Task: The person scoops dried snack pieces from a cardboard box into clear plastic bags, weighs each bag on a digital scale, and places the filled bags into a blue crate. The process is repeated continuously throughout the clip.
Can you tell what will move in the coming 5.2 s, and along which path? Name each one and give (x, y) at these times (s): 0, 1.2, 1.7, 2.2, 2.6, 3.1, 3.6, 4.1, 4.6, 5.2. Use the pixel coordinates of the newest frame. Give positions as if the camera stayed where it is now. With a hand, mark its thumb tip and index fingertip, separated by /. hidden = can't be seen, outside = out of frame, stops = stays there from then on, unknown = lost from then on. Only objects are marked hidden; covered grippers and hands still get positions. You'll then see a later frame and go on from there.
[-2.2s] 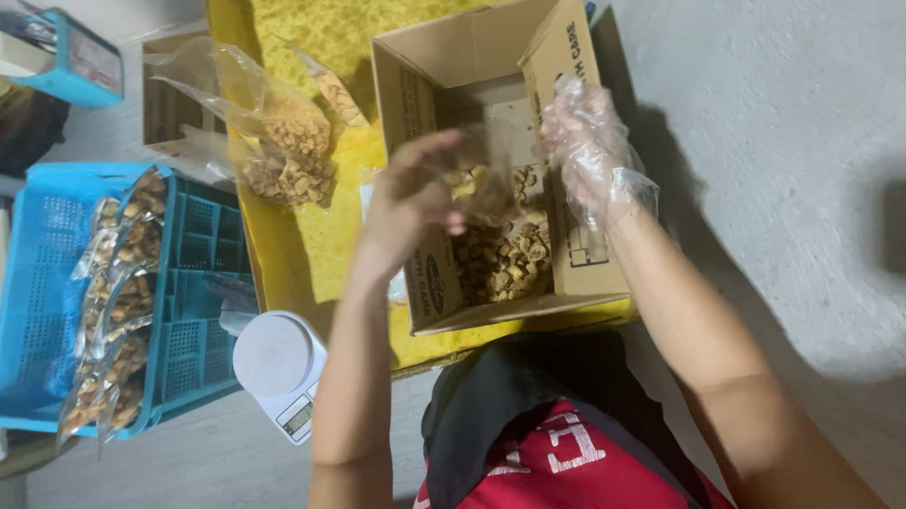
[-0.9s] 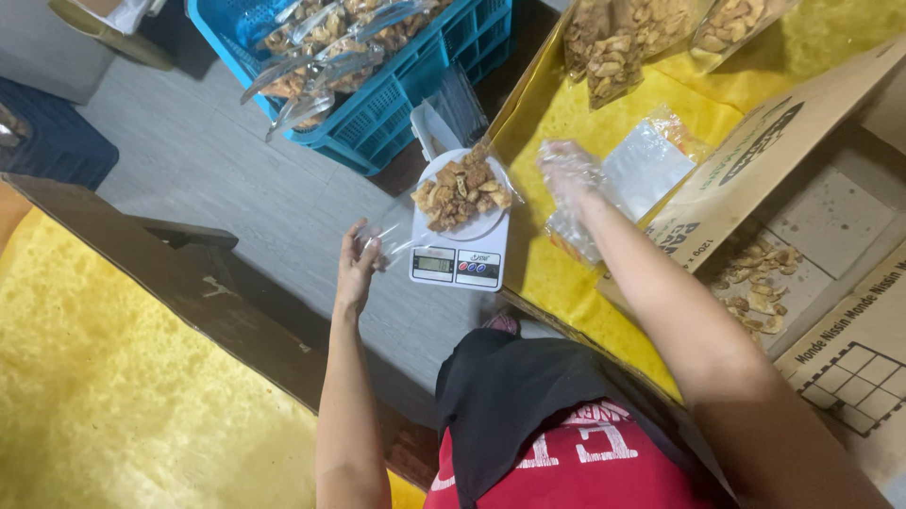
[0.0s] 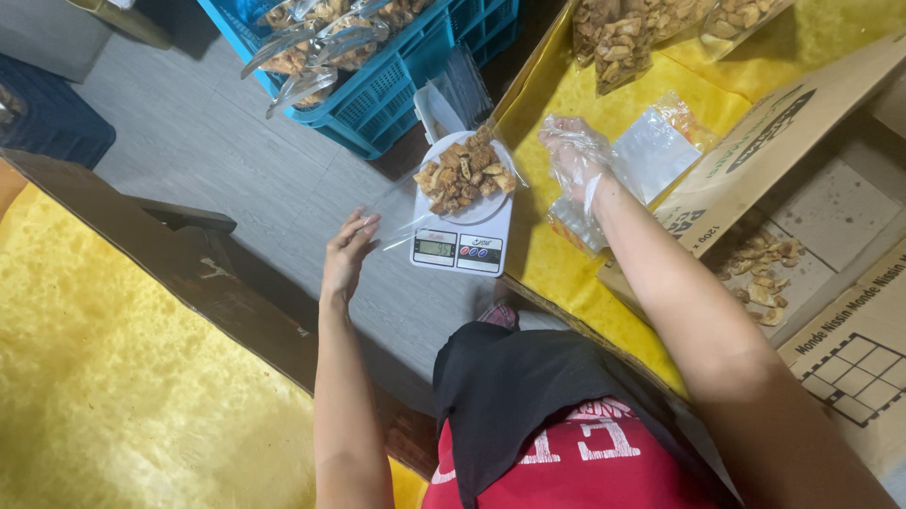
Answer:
clear plastic snack bag: (462, 175) (466, 181) (463, 184) (471, 167) (508, 145) (465, 180) (465, 178) (465, 178) (507, 143) (534, 67)
left hand: (368, 230)/(375, 220) (389, 228)/(391, 226) (405, 224)/(403, 207) (443, 193)/(435, 155) (493, 175)/(497, 113) (401, 224)/(401, 218) (330, 236)/(336, 231) (365, 214)/(350, 213) (464, 114)/(467, 103) (526, 13)/(522, 18)
right hand: (542, 136)/(550, 127) (514, 156)/(522, 138) (516, 170)/(519, 156) (515, 171)/(513, 167) (528, 125)/(490, 132) (509, 159)/(507, 150) (548, 125)/(557, 121) (763, 104)/(748, 112) (795, 270)/(789, 255) (782, 299)/(781, 279)

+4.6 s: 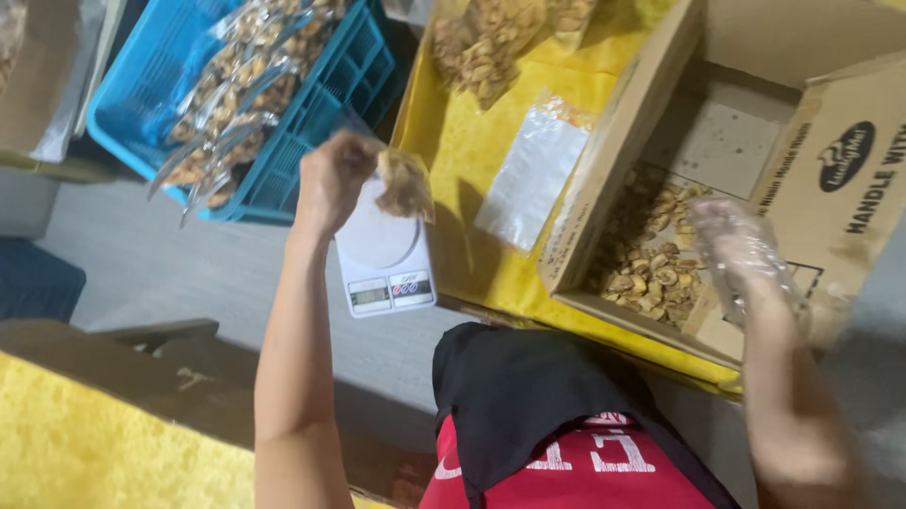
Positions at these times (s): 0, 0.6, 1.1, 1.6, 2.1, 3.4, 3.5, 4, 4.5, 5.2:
clear plastic snack bag: (402, 184) (427, 100) stops
clear plastic snack bag: hidden hidden hidden hidden (519, 186) (640, 162) (694, 138) (632, 191) (642, 214) (655, 221)
left hand: (361, 167)/(361, 157) (404, 57)/(403, 61) (394, 70)/(366, 34) (488, 255)/(477, 254) (482, 241)/(485, 238) (613, 184)/(600, 124) (613, 197)/(618, 169) (630, 194)/(617, 150) (624, 196)/(663, 185) (676, 210)/(700, 173)
right hand: (706, 216)/(698, 204) (706, 245)/(700, 227) (688, 244)/(683, 222) (680, 239)/(679, 233) (670, 245)/(667, 238) (739, 147)/(726, 107) (800, 117)/(788, 102) (741, 177)/(735, 189) (705, 196)/(706, 197) (814, 148)/(787, 134)

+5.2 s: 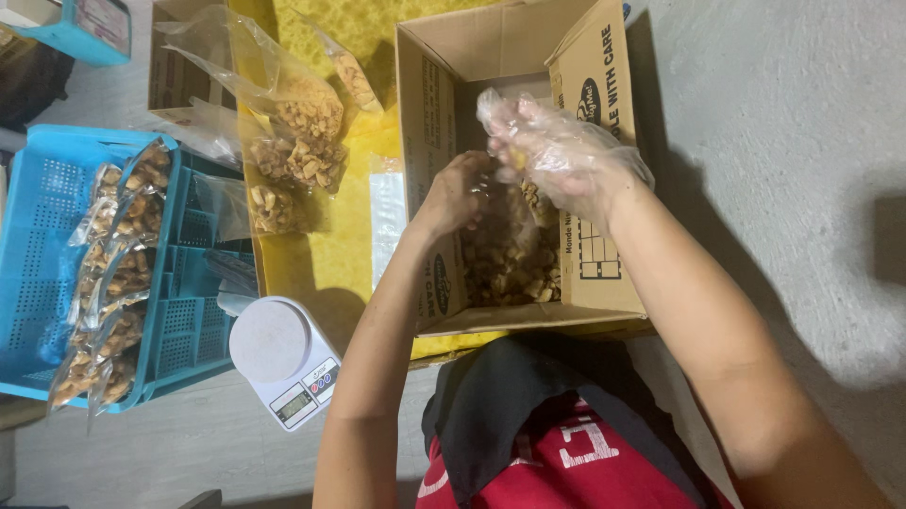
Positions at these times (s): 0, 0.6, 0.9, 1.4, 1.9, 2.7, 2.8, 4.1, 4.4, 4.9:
clear plastic snack bag: (504, 205) (469, 142) (438, 146) (460, 136) (458, 159) (494, 200) (508, 200) (478, 163) (479, 166) (484, 176)
left hand: (486, 197)/(489, 158) (433, 169)/(426, 99) (423, 147)/(404, 75) (430, 151)/(424, 80) (433, 181)/(422, 104) (500, 196)/(477, 131) (511, 199)/(481, 137) (458, 175)/(439, 116) (455, 173)/(439, 116) (459, 186)/(445, 123)
right hand: (490, 121)/(484, 114) (493, 159)/(491, 152) (428, 160)/(416, 164) (467, 268)/(458, 255) (482, 282)/(482, 264) (522, 173)/(502, 134) (496, 157)/(494, 126) (491, 282)/(474, 261) (487, 272)/(475, 254) (493, 261)/(484, 246)

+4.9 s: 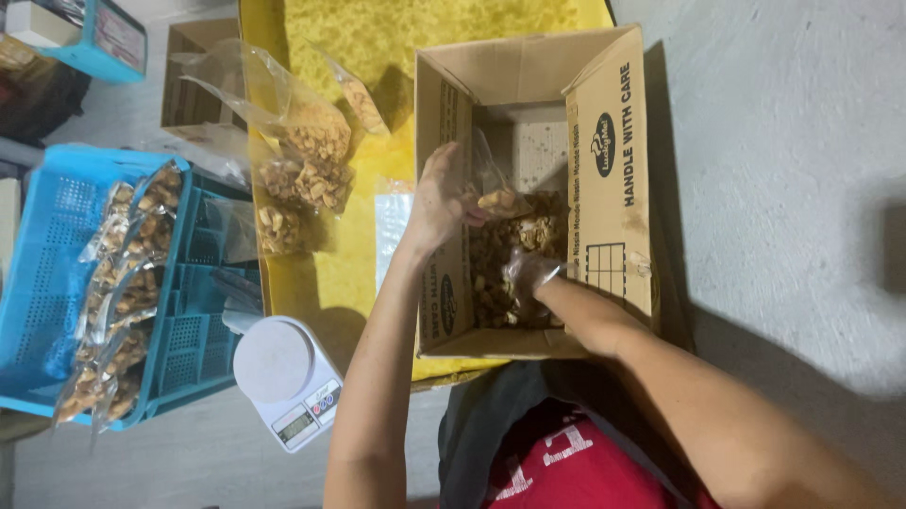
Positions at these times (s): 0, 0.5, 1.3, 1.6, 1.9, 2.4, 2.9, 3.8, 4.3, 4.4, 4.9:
clear plastic snack bag: (494, 188) (519, 202) (512, 179) (508, 183) (521, 193) (492, 181) (311, 282) (293, 344) stops
handful of dried snack pieces: hidden (568, 157) (606, 152) (584, 119) (519, 157) hidden hidden hidden hidden hidden hidden
left hand: (470, 198)/(457, 136) (512, 202)/(496, 136) (495, 177)/(496, 120) (497, 182)/(498, 128) (509, 186)/(503, 123) (455, 179)/(465, 119) (171, 372)/(165, 365) (250, 461)/(239, 456) (252, 474)/(251, 473) (254, 469)/(254, 464) (235, 418)/(252, 400)
right hand: (501, 270)/(492, 255) (558, 184)/(537, 151) (600, 106)/(599, 97) (581, 70)/(574, 74) (512, 76)/(503, 55) (566, 88)/(547, 96) (348, 236)/(342, 233) (293, 247)/(312, 248) (331, 246)/(330, 230) (334, 246)/(333, 229) (328, 215)/(325, 203)

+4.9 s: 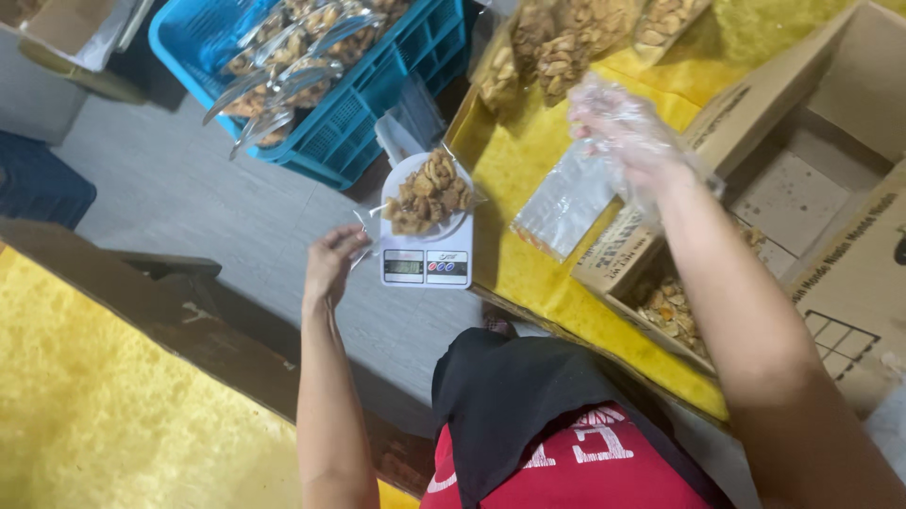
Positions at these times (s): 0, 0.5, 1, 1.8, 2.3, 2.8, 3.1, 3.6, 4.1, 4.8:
clear plastic snack bag: (426, 197) (517, 121) (508, 87) (494, 92) stops
clear plastic snack bag: hidden hidden hidden (568, 192) (568, 192) (569, 190) (572, 190) (555, 195) (577, 204) (794, 195)
left hand: (351, 227)/(365, 222) (504, 82)/(515, 77) (492, 45)/(501, 40) (515, 239)/(518, 259) (519, 242)/(516, 236) (521, 240)/(520, 246) (505, 243)/(493, 240) (498, 244)/(479, 243) (521, 233)/(520, 242) (680, 230)/(695, 200)
right hand: (584, 115)/(581, 101) (830, 210)/(821, 194) (883, 238)/(883, 220) (784, 249)/(770, 239) (719, 262)/(719, 242) (717, 257)/(716, 240) (722, 247)/(718, 235) (710, 256)/(708, 239) (715, 265)/(721, 233) outside

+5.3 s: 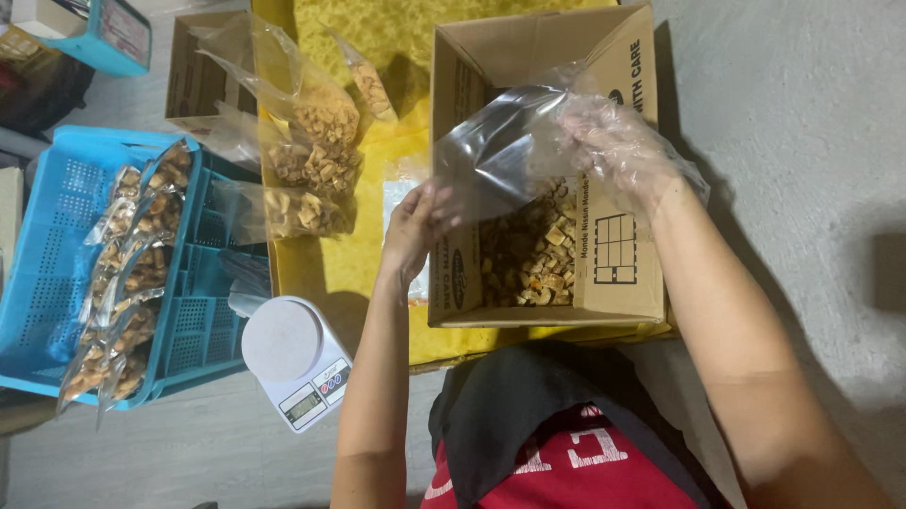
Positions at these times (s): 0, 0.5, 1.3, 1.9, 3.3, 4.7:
clear plastic snack bag: (510, 148) (510, 145) (503, 132) (491, 162) (533, 201) (479, 124)
left hand: (426, 188)/(439, 180) (433, 195)/(426, 177) (477, 158)/(479, 124) (483, 161)/(476, 122) (533, 204)/(525, 154) (474, 138)/(465, 76)
right hand: (565, 121)/(559, 109) (567, 114)/(567, 91) (530, 134)/(524, 128) (510, 245)/(510, 237) (570, 139)/(562, 124) (489, 187)/(490, 179)

